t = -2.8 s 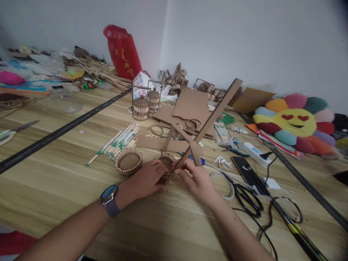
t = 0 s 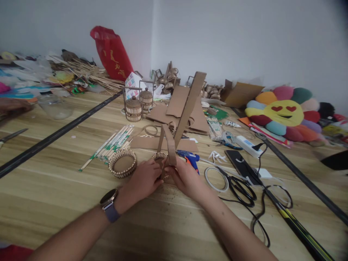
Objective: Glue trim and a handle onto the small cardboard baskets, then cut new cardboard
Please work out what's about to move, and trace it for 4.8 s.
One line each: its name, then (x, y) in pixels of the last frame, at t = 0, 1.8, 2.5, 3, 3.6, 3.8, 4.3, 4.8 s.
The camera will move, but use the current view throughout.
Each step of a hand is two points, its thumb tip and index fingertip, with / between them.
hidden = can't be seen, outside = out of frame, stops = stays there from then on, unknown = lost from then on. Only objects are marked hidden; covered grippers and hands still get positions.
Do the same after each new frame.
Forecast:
small cardboard basket with handle: (160, 162) (160, 163) (162, 163) (163, 153) (163, 149) (161, 149) (158, 151) (157, 151)
narrow cardboard strip: (190, 104) (191, 112) (190, 118) (190, 117) (198, 125) (201, 128) (199, 123) (198, 121)
right hand: (168, 168)/(162, 166) (169, 168)/(164, 171) (172, 169)/(170, 166) (184, 141)/(183, 136) (183, 142)/(181, 147) (183, 143)/(182, 149) (180, 144)/(180, 149) (178, 147)/(179, 149)

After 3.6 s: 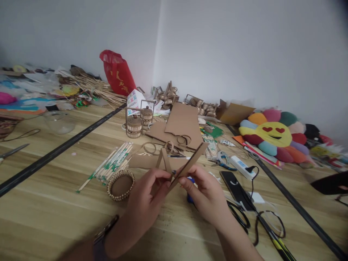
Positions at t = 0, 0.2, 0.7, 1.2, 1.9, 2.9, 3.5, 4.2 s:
small cardboard basket with handle: (161, 181) (160, 181) (157, 182) (156, 181) (157, 188) (163, 194) (164, 194) (168, 196)
round cardboard basket without handle: (121, 185) (121, 185) (121, 185) (121, 185) (121, 185) (122, 181) (112, 176) (123, 187)
narrow cardboard strip: (193, 159) (195, 162) (194, 157) (193, 156) (202, 156) (209, 156) (210, 156) (208, 151)
left hand: (166, 179)/(168, 178) (165, 177)/(168, 176) (166, 185)/(170, 179) (167, 184)/(170, 181) (152, 197)/(155, 196) (126, 191)/(132, 184) (114, 188)/(124, 181) (166, 169)/(166, 161)
right hand: (179, 177)/(177, 181) (179, 177)/(178, 182) (177, 177)/(177, 181) (175, 179)/(176, 180) (183, 179)/(183, 175) (194, 181)/(192, 176) (194, 181)/(193, 177) (198, 174)/(193, 169)

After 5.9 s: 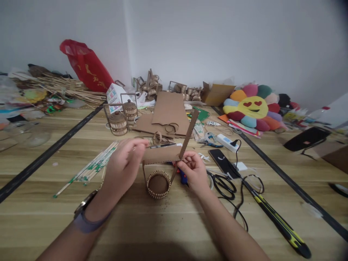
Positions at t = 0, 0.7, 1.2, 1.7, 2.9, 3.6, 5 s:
small cardboard basket with handle: (159, 183) (164, 188) (163, 187) (162, 183) (151, 184) (149, 185) (146, 183)
black scissors: (222, 185) (222, 185) (222, 185) (222, 185) (222, 185) (222, 185) (236, 189)
narrow cardboard strip: (189, 135) (187, 136) (189, 135) (189, 136) (194, 137) (193, 142) (186, 139)
left hand: (144, 146)/(150, 145) (174, 158)/(172, 162) (175, 157)/(175, 159) (156, 172)/(163, 167) (180, 166)/(180, 164) (180, 170)/(178, 171) (177, 169)/(174, 169)
right hand: (178, 162)/(181, 157) (177, 164)/(181, 159) (177, 164)/(182, 160) (176, 163)/(181, 160) (179, 166)/(183, 164) (184, 173)/(181, 171) (234, 189)/(226, 180)

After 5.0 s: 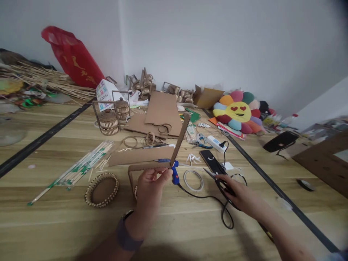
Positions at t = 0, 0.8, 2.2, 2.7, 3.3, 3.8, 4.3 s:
small cardboard basket with handle: (138, 185) (145, 186) hidden hidden (143, 185) (133, 183) (150, 191)
black scissors: (224, 188) (205, 199) (199, 197) (197, 194) (198, 184) (169, 211) (172, 216)
narrow cardboard strip: (180, 141) (193, 137) hidden hidden (186, 152) stops
left hand: (171, 170)/(167, 170) (175, 164)/(173, 166) unknown
right hand: (222, 188)/(215, 179) (186, 191)/(197, 188) (189, 181)/(196, 184) (191, 182)/(196, 181) (186, 174)/(194, 173) (173, 214)/(169, 198) (160, 180)/(155, 180)

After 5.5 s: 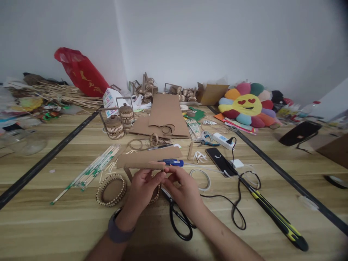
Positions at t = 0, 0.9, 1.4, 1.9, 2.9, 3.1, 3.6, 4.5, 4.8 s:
small cardboard basket with handle: (152, 190) (146, 190) stops
left hand: (165, 172)/(165, 166) (130, 188)/(133, 184) (129, 171)/(133, 166) (121, 163)/(126, 161) (166, 163)/(160, 173) (165, 163)/(161, 173) (169, 163)/(161, 171) (158, 167)/(154, 172) (163, 172)/(154, 171)
right hand: (164, 178)/(161, 173) (164, 173)/(164, 173) (162, 171)/(163, 168) (160, 172)/(161, 168) stops

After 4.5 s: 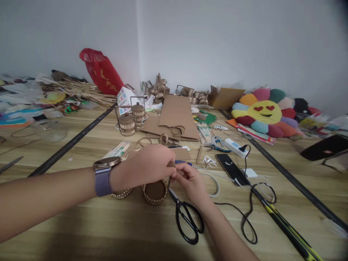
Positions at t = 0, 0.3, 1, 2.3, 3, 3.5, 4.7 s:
left hand: (169, 167)/(165, 171) (174, 172)/(165, 170) (172, 167)/(168, 171) (175, 165)/(166, 170) (179, 170)/(166, 174) (181, 167)/(166, 173) (184, 171)/(166, 175)
right hand: (170, 173)/(172, 171) (170, 173)/(171, 172) (170, 173)/(172, 171) (177, 172)/(178, 167) (175, 166)/(181, 172) (175, 164)/(180, 173) (178, 164)/(179, 174)

